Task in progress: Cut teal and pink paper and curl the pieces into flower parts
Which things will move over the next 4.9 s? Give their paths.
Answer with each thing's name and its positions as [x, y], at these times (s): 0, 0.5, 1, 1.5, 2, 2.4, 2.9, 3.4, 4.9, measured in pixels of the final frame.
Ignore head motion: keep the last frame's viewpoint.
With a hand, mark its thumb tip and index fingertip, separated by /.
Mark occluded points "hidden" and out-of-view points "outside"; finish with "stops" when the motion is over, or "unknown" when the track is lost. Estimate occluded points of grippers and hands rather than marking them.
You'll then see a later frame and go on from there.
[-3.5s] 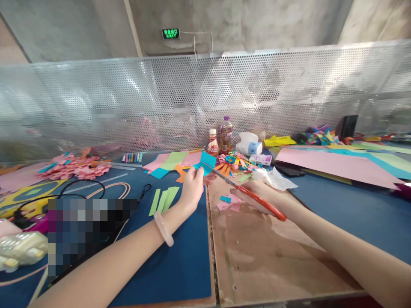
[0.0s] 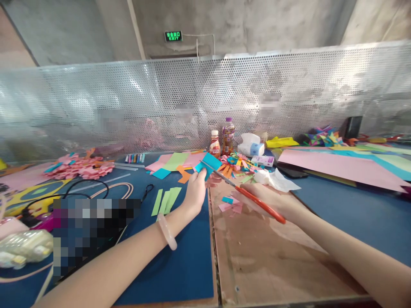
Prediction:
folded teal paper piece: hidden [211, 164] [209, 174] [222, 178] [228, 186] [231, 189] [228, 185] [233, 190] [231, 192]
small teal paper offcut: hidden hidden [202, 168] [186, 188] stops
right hand: [249, 196]/[252, 200] [245, 193]/[251, 200] [235, 191]/[245, 198] [244, 187]/[250, 189] [244, 176]/[240, 176] [238, 184]/[234, 184] [236, 187]/[229, 185] [233, 186]/[229, 182] [230, 184]/[228, 178]

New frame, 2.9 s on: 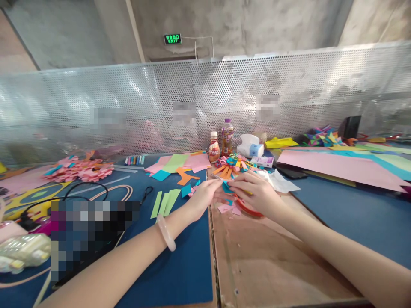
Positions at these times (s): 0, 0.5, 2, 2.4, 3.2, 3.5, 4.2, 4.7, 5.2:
left hand: [226, 181]/[235, 181] [228, 182]/[235, 187] [229, 191]/[230, 176] [228, 191]/[229, 175] [233, 195]/[232, 179] [233, 194]/[231, 177] [233, 192]/[228, 195] [232, 190]/[231, 195] [217, 183]/[215, 185]

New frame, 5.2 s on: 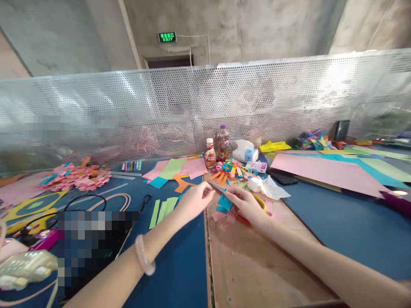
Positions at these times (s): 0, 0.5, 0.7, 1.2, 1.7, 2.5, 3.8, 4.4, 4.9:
left hand: [214, 193]/[212, 194] [192, 195]/[186, 193] [189, 194]/[187, 193] [219, 195]/[216, 196] [228, 200]/[226, 203] stops

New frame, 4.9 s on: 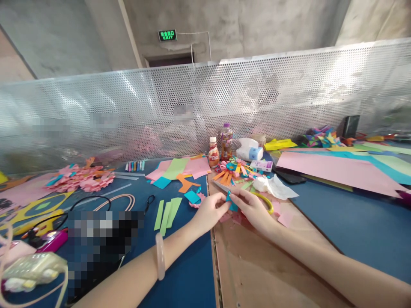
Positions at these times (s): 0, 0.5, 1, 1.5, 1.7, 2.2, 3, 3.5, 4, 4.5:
left hand: [232, 203]/[232, 207] [232, 200]/[232, 207] [233, 202]/[234, 205] [231, 200]/[232, 207] [229, 198]/[229, 206] [227, 196]/[227, 205] [229, 200]/[229, 207] [232, 204]/[231, 212] [233, 205]/[234, 213] [233, 207]/[232, 214]

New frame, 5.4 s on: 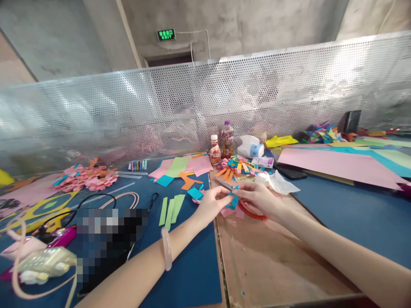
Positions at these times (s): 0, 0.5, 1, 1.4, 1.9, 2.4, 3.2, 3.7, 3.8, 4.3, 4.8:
right hand: [234, 191]/[237, 195] [234, 191]/[237, 195] [234, 191]/[237, 196] [234, 191]/[238, 196] [236, 192]/[238, 195] [237, 190]/[242, 195] [238, 189]/[244, 195] [236, 188]/[240, 195] [234, 190]/[239, 197] [232, 196]/[237, 203] [231, 197]/[237, 204]

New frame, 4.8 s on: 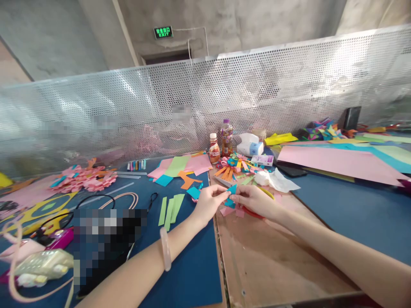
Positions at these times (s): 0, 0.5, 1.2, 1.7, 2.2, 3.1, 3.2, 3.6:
scissors with red and yellow handles: [246, 197] [246, 197] [246, 197] [246, 197] [250, 191] [237, 176] [237, 176] [241, 180]
folded teal paper piece: [232, 192] [230, 189] [235, 197] [228, 182] [237, 188] [241, 195] [242, 196] [246, 203]
left hand: [230, 192]/[231, 195] [230, 191]/[229, 192] [232, 202]/[236, 201] [225, 188]/[224, 188] [236, 197]/[236, 195] [240, 202]/[237, 201] [240, 203]/[238, 202] [244, 211]/[242, 209]
right hand: [231, 196]/[237, 203] [237, 190]/[235, 194] [243, 196]/[242, 198] [245, 199]/[253, 198] [245, 193]/[254, 196] [240, 190]/[237, 184] unknown

